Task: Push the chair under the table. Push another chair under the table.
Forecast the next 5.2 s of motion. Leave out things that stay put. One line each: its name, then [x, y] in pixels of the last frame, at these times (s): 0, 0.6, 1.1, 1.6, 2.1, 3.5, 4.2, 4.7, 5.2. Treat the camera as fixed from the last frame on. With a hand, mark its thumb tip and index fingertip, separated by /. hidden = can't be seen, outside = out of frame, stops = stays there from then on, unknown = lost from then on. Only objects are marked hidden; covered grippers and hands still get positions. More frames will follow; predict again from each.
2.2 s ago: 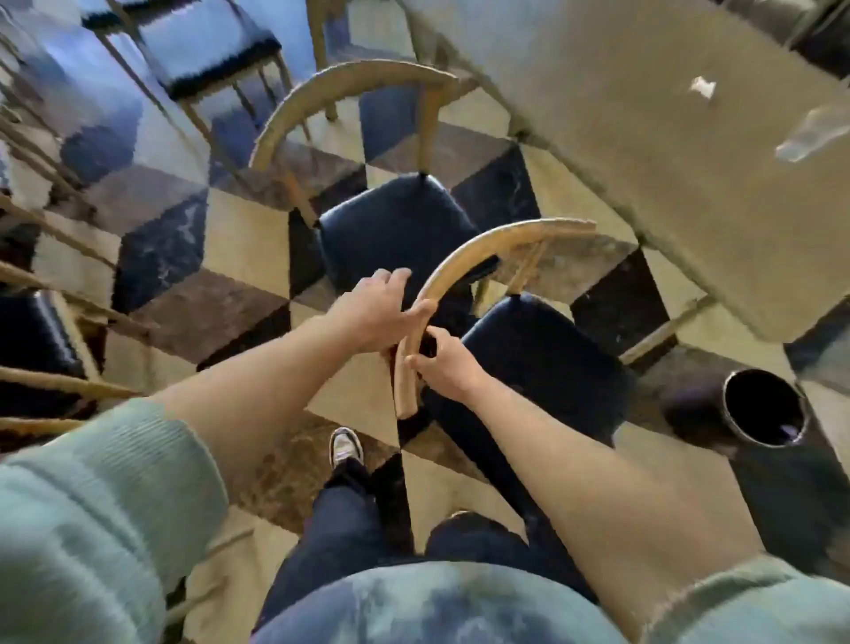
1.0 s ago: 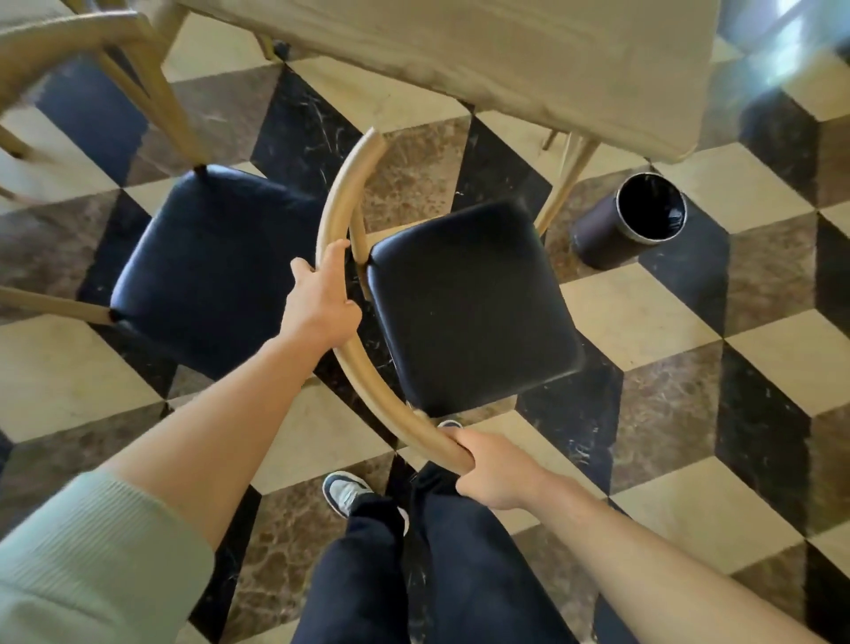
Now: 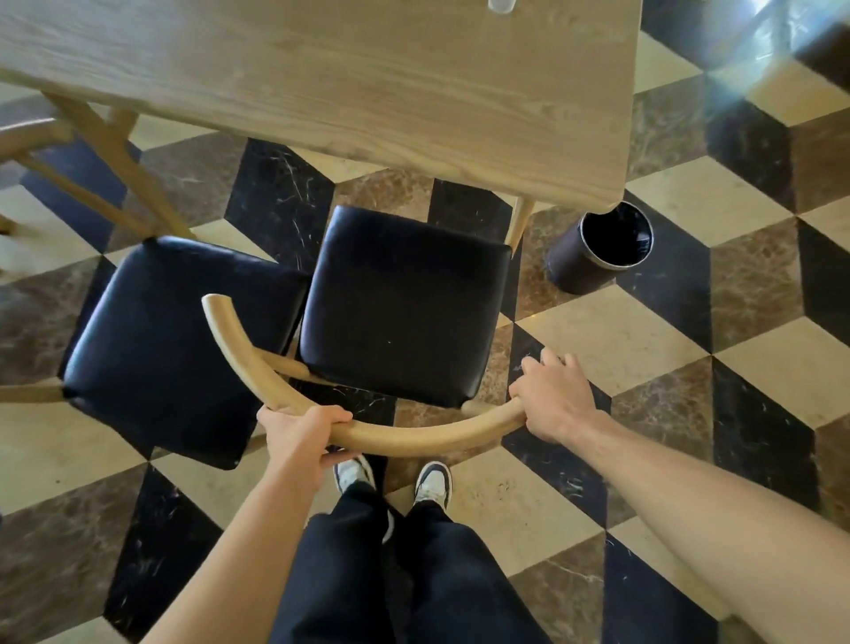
wooden chair with black seat: [402, 319] [393, 316] [392, 284] [391, 273] [409, 254] [393, 235] stops
wooden chair with black seat: [173, 343] [173, 343] [173, 343] [173, 343] [173, 343] [137, 323] [168, 321] [111, 284] [171, 249]
left hand: [350, 420]/[294, 399] [346, 421]/[285, 396] [268, 305]/[256, 310] [247, 264]/[246, 271] [290, 202]/[285, 215] outside outside outside outside
right hand: [521, 412]/[516, 395] [524, 398]/[518, 389] [527, 351]/[528, 307] [472, 326]/[510, 339] [501, 264]/[534, 277] outside outside outside [152, 262]/[192, 268]

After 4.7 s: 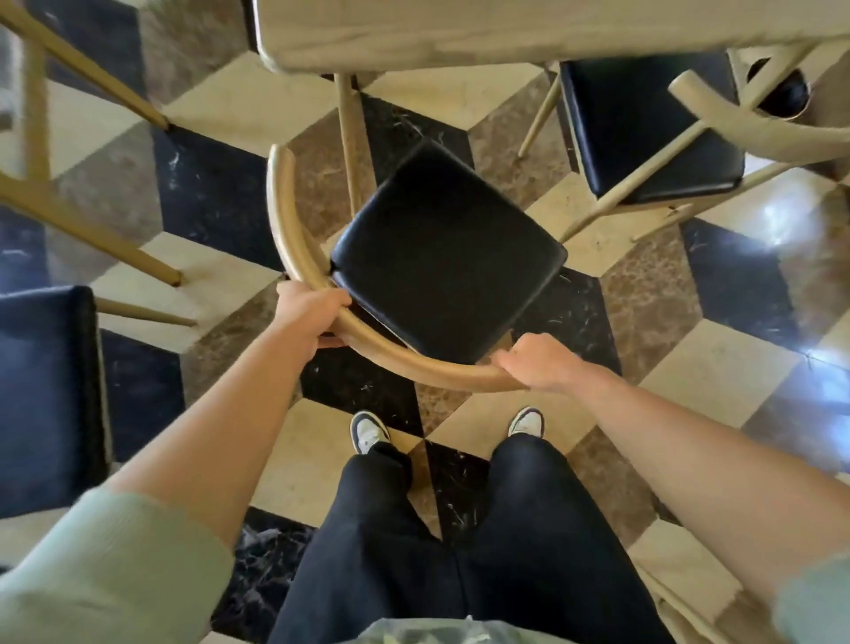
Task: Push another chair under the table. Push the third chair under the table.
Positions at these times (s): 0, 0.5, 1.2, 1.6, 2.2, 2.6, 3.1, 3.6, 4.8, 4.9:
wooden chair with black seat: [436, 266] [461, 223] [452, 192] [442, 178] [459, 141] stops
wooden chair with black seat: [48, 398] [48, 398] [48, 398] [48, 398] [48, 398] [48, 398] [48, 398] [74, 380] [72, 366] [66, 359]
left hand: [351, 298]/[320, 291] [518, 269]/[503, 286] [522, 193]/[497, 213] [491, 149]/[475, 172] [417, 190]/[424, 233] [62, 372]/[120, 382] outside outside outside outside
right hand: [496, 353]/[513, 381] [660, 188]/[673, 187] [642, 125]/[636, 152] [616, 100]/[610, 126] [594, 154]/[553, 192] [210, 263]/[216, 290] outside outside outside outside

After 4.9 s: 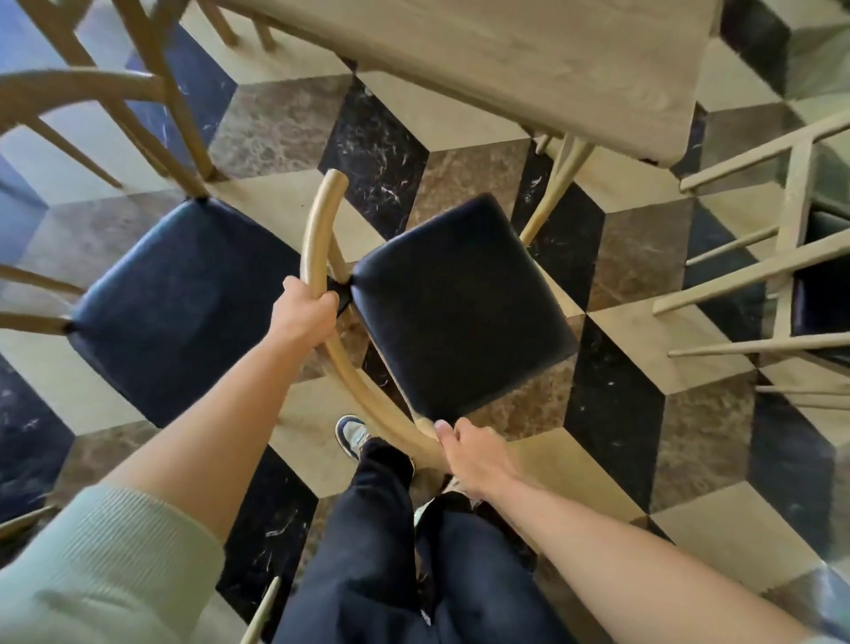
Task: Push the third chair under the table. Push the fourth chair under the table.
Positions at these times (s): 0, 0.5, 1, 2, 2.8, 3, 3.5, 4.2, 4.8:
wooden chair with black seat: [452, 312] [413, 253] [445, 219] [458, 200] [450, 175] stops
wooden chair with black seat: [179, 303] [179, 303] [179, 303] [179, 303] [179, 303] [179, 303] [201, 297] [143, 271] [144, 201]
left hand: [331, 297]/[310, 295] [315, 272]/[287, 273] [394, 232]/[364, 237] [408, 150]/[396, 194] outside outside outside outside outside
right hand: [439, 415]/[451, 445] [484, 298]/[495, 328] [562, 240]/[565, 262] [606, 180]/[605, 190] [229, 276]/[231, 288] [122, 285]/[120, 295] outside outside [114, 302]/[137, 300]

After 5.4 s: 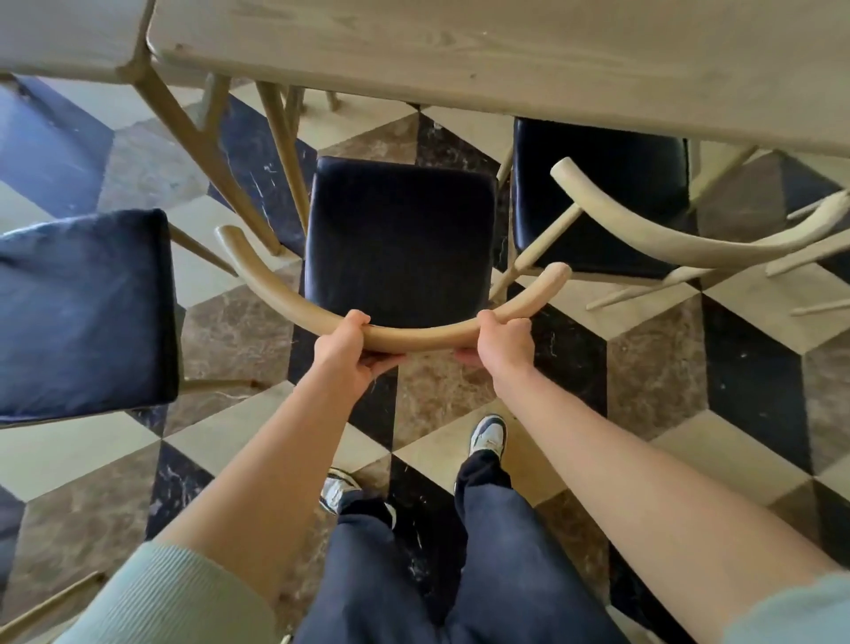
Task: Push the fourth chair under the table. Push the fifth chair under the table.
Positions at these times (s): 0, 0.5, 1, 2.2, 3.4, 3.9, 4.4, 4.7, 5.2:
wooden chair with black seat: [398, 255] [380, 207] [386, 181] [361, 181] stops
wooden chair with black seat: [82, 316] [82, 316] [82, 316] [82, 316] [132, 308] [85, 227] [152, 205] [159, 208] [164, 205]
left hand: [373, 323]/[359, 327] [360, 256]/[345, 263] [356, 196]/[342, 208] outside outside outside outside outside outside
right hand: [483, 315]/[503, 316] [464, 240]/[486, 245] [457, 189]/[476, 197] outside outside outside [11, 138]/[38, 171] [38, 126]/[67, 140] [49, 120]/[76, 153]

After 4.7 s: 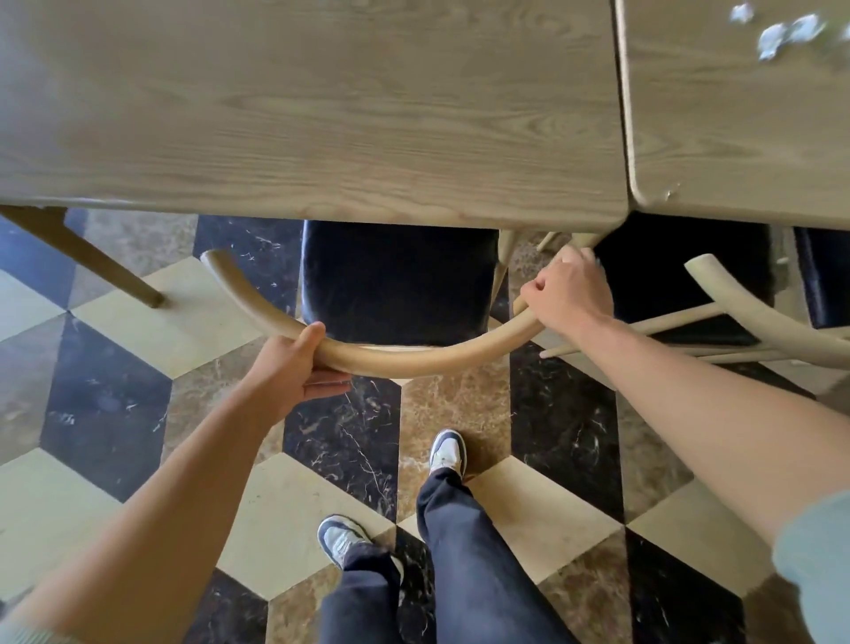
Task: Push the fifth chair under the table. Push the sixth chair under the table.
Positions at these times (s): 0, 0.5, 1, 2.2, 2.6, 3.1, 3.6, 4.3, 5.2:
left hand: [328, 332]/[331, 346] [336, 329]/[344, 349] [329, 323]/[334, 358] outside outside outside outside outside outside
right hand: [531, 283]/[542, 292] [549, 279]/[553, 305] [525, 305]/[530, 325] outside outside outside outside outside outside

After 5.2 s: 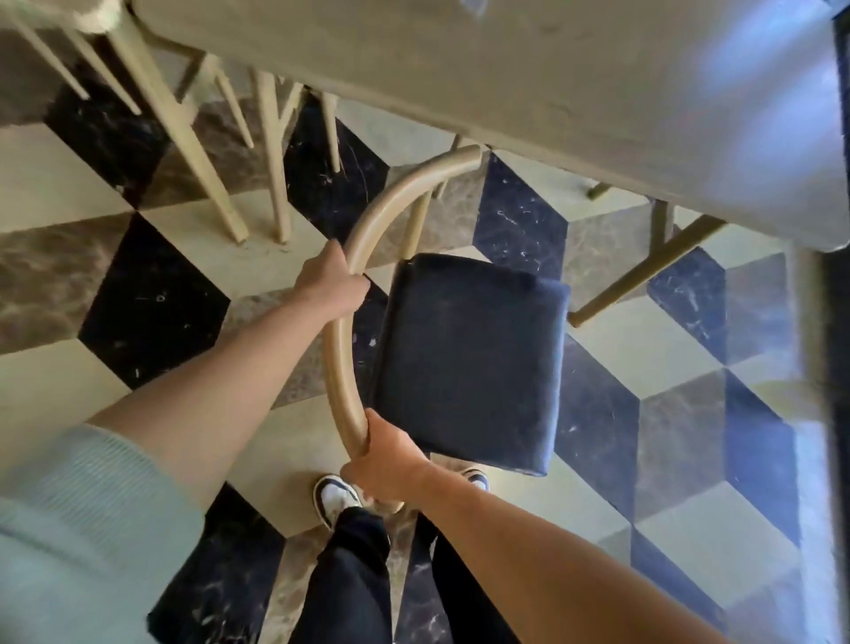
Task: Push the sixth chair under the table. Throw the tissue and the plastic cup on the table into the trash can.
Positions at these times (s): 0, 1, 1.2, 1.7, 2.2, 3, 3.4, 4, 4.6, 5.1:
wooden chair with black seat: [458, 356] [574, 282] [590, 283] [599, 274] [608, 268] [577, 250] [577, 250] hidden hidden hidden
left hand: [362, 280]/[344, 260] [544, 265]/[510, 260] [562, 271]/[545, 267] [577, 245]/[559, 250] [592, 231]/[571, 252] [265, 4]/[271, 74] outside outside outside outside
right hand: [346, 470]/[353, 425] [746, 350]/[731, 331] [775, 356]/[803, 303] [783, 297]/[810, 293] [785, 289]/[800, 293] [490, 41]/[500, 56] outside outside outside outside

